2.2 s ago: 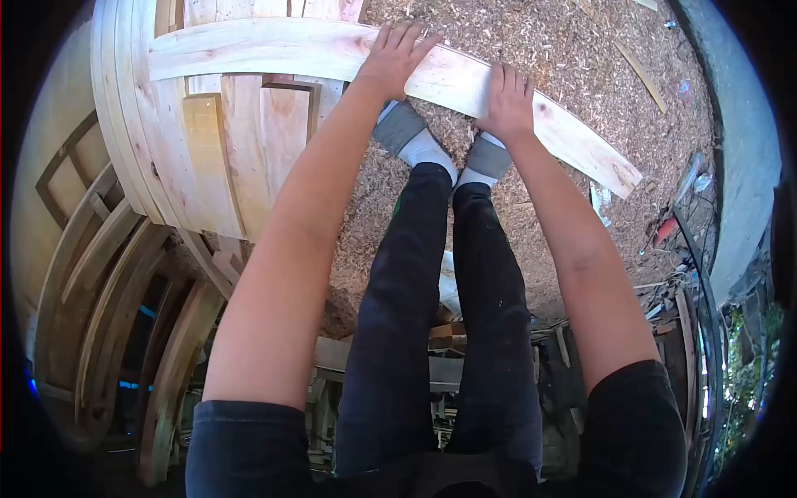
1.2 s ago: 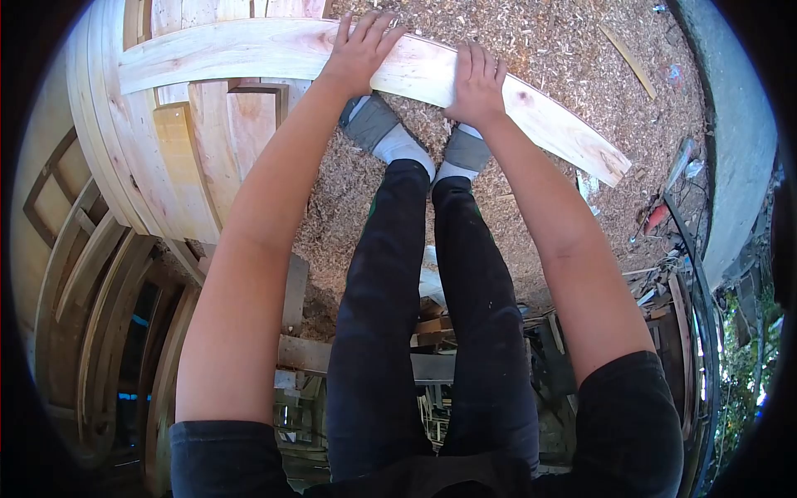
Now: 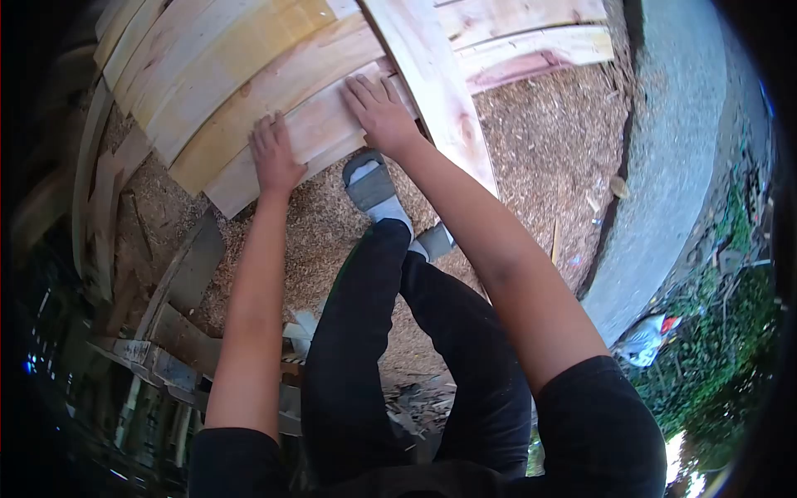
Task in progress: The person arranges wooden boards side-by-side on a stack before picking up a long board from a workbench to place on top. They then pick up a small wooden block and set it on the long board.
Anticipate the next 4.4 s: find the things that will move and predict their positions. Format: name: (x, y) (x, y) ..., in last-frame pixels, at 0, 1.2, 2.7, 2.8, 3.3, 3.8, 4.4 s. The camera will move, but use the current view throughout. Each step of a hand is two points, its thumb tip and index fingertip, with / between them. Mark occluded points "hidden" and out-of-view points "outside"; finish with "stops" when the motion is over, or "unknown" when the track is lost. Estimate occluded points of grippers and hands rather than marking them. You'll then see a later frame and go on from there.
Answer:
short pinkish board: (320, 131) outside outside outside outside stops
short board with orange-yellow half: (230, 68) (230, 68) (230, 68) (230, 68) (230, 68) (251, 65) outside
left hand: (303, 161)/(276, 112) outside outside outside (290, 75)/(257, 59) (239, 94)/(191, 62) (336, 20)/outside
right hand: (367, 122)/(347, 88) outside outside outside outside (303, 21)/outside outside

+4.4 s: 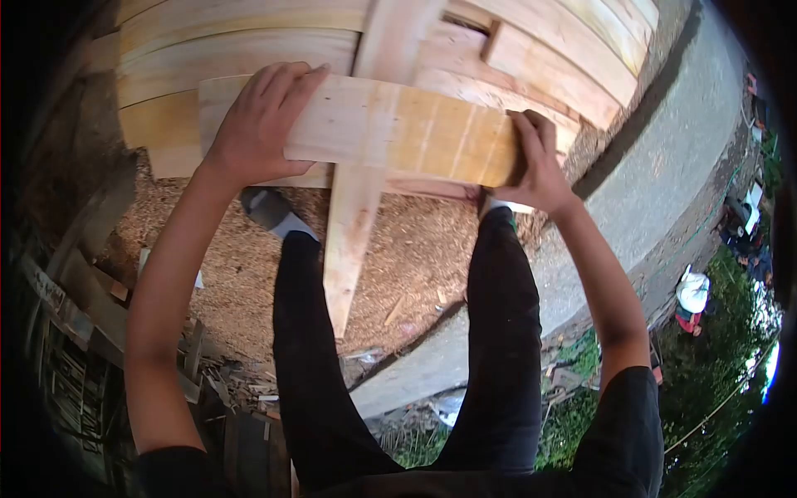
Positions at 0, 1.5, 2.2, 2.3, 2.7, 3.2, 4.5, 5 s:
short board with orange-yellow half: (367, 124) (551, 116) (545, 111) (531, 111) stops
medium tan board with yellow end: (168, 122) (168, 122) (168, 122) (168, 122) (168, 122) (234, 107) (231, 109) (223, 107)
left hand: (302, 147)/(324, 63) (514, 122)/(536, 105) (483, 120)/(500, 109) (467, 124)/(487, 113) (248, 138)/(239, 103) (217, 130)/(209, 87) (206, 133)/(192, 97) (188, 142)/(151, 135)
right hand: (496, 184)/(512, 113) (577, 153)/(602, 136) (547, 140)/(546, 118) (542, 135)/(541, 113) (333, 135)/(318, 100) (293, 131)/(276, 92) (294, 142)/(282, 98) (286, 173)/(274, 139)

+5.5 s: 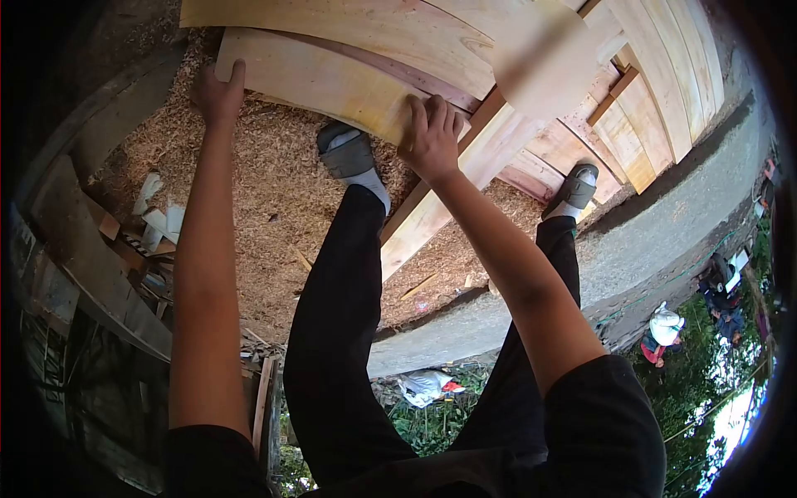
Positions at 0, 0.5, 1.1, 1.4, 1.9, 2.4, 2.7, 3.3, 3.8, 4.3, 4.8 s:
long pale pinkish board: (473, 152) (473, 152) (473, 152) (473, 152) (473, 152) (473, 152) (473, 152) (473, 152) (419, 244) (431, 263) (463, 394)
short pale board with yellow stain: (321, 82) (355, 88) (569, 182) (591, 173) (595, 166) (602, 166) stops
left hand: (242, 61)/(225, 69) (247, 65)/(244, 74) (540, 191)/(535, 165) (571, 173)/(564, 151) (565, 161)/(559, 141) (565, 218)/(573, 201) (586, 317)/(599, 302) (436, 259)/(405, 243) (411, 250)/(375, 241) (409, 270)/(382, 256) (442, 343)/(414, 332)
right hand: (407, 142)/(411, 95) (452, 147)/(457, 97) (595, 229)/(618, 210) (616, 209)/(631, 194) (613, 198)/(629, 183) (607, 229)/(629, 208) (619, 294)/(641, 280) (484, 246)/(475, 223) (419, 218)/(400, 210) (427, 227)/(410, 218) (469, 302)/(453, 294)

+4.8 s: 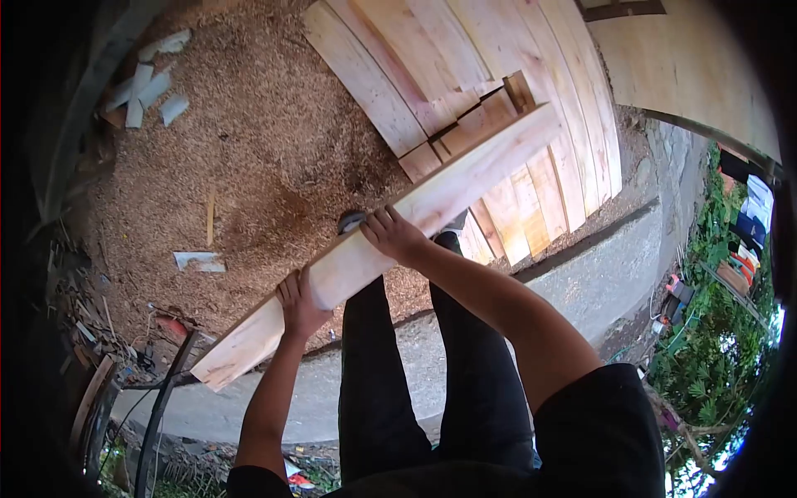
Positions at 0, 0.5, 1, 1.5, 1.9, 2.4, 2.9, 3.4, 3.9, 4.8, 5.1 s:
long pale pinkish board: (377, 247) (429, 243) (523, 209) (542, 140) (537, 114) (536, 95) (525, 85) (530, 94) (526, 81) (524, 80) (529, 92)
left hand: (326, 308)/(305, 264) (370, 289)/(372, 237) (487, 226)/(515, 179) (532, 139)/(567, 126) (519, 94)/(554, 90) (516, 61)/(550, 65) (497, 46)/(533, 51) (496, 47)/(531, 51) (496, 44)/(527, 51) (487, 45)/(526, 48) (485, 48)/(526, 49)
right hand: (375, 241)/(364, 223) (451, 235)/(443, 212) (547, 226)/(551, 197) (569, 188)/(579, 168) (551, 152)/(565, 135) (546, 124)/(560, 110) (537, 108)/(551, 94) (540, 134)/(557, 119) (536, 137)/(555, 120) (530, 134)/(551, 115) (536, 129)/(552, 115)

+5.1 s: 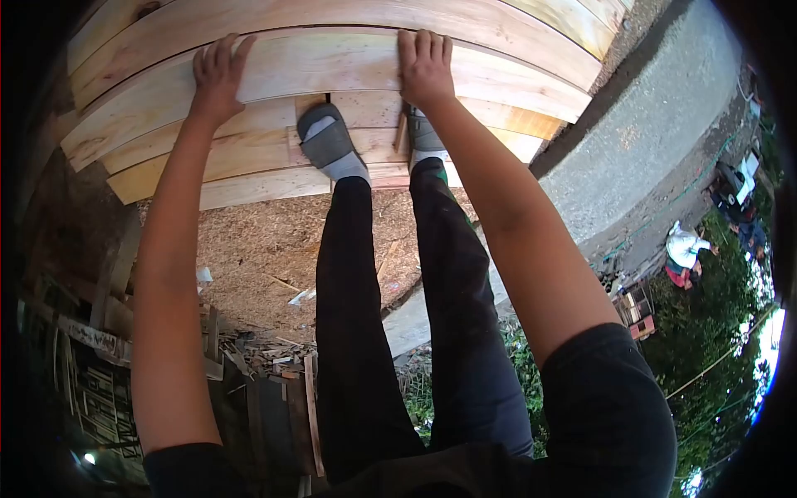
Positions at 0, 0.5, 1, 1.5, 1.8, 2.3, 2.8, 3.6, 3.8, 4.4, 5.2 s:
long pale pinkish board: (331, 62) (333, 62) (331, 62) (326, 61) (325, 59) (143, 99) stops
left hand: (236, 98)/(254, 35) (233, 99)/(254, 36) (236, 98)/(256, 35) (237, 98)/(254, 36) (245, 104)/(251, 53) (285, 364)/(230, 353) outside (285, 451)/(276, 450) (283, 453)/(276, 452) (251, 462)/(247, 461) (192, 424)/(188, 420)
right hand: (401, 69)/(403, 30) (404, 74)/(399, 30) (405, 83)/(402, 32) (405, 76)/(403, 31) (404, 95)/(408, 30) (476, 330)/(518, 266) outside outside (259, 496)/(244, 496) (185, 459)/(175, 455) (163, 423)/(153, 415)

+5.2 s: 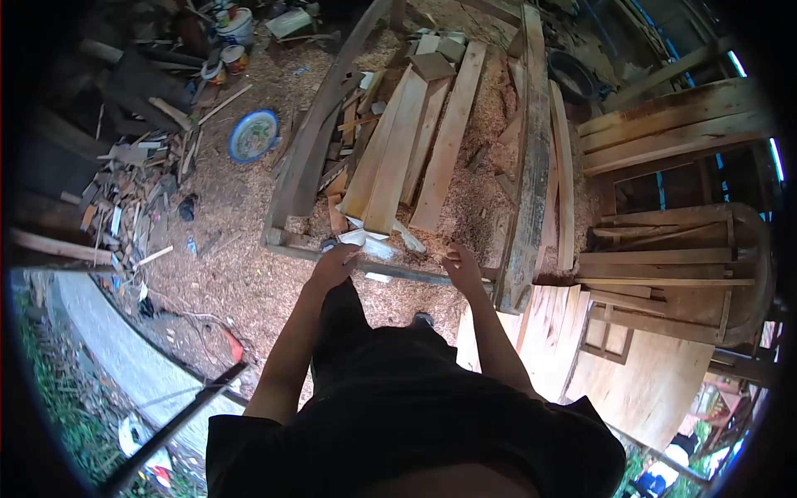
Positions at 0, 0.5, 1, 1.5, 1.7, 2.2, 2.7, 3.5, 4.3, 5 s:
long thick yellowish plank: (396, 149) (396, 149) (398, 159) (403, 149) (407, 145) (409, 187) (391, 286) (407, 359) (409, 375) (410, 392)
left hand: (357, 259)/(357, 248) (361, 208)/(359, 209) (369, 204)/(371, 206) (370, 211)/(369, 216) (378, 222)/(372, 219) (392, 295)/(384, 286) (367, 404)/(372, 394) (402, 461)/(404, 452) (404, 470)/(399, 456) (395, 481)/(394, 466)
right hand: (442, 259)/(450, 245) (392, 215)/(402, 212) (388, 201)/(399, 202) (399, 208)/(405, 205) (407, 222)/(408, 221) (425, 285)/(412, 285) (404, 407)/(387, 399) (428, 451)/(421, 441) (429, 467)/(432, 453) (428, 487)/(430, 482)

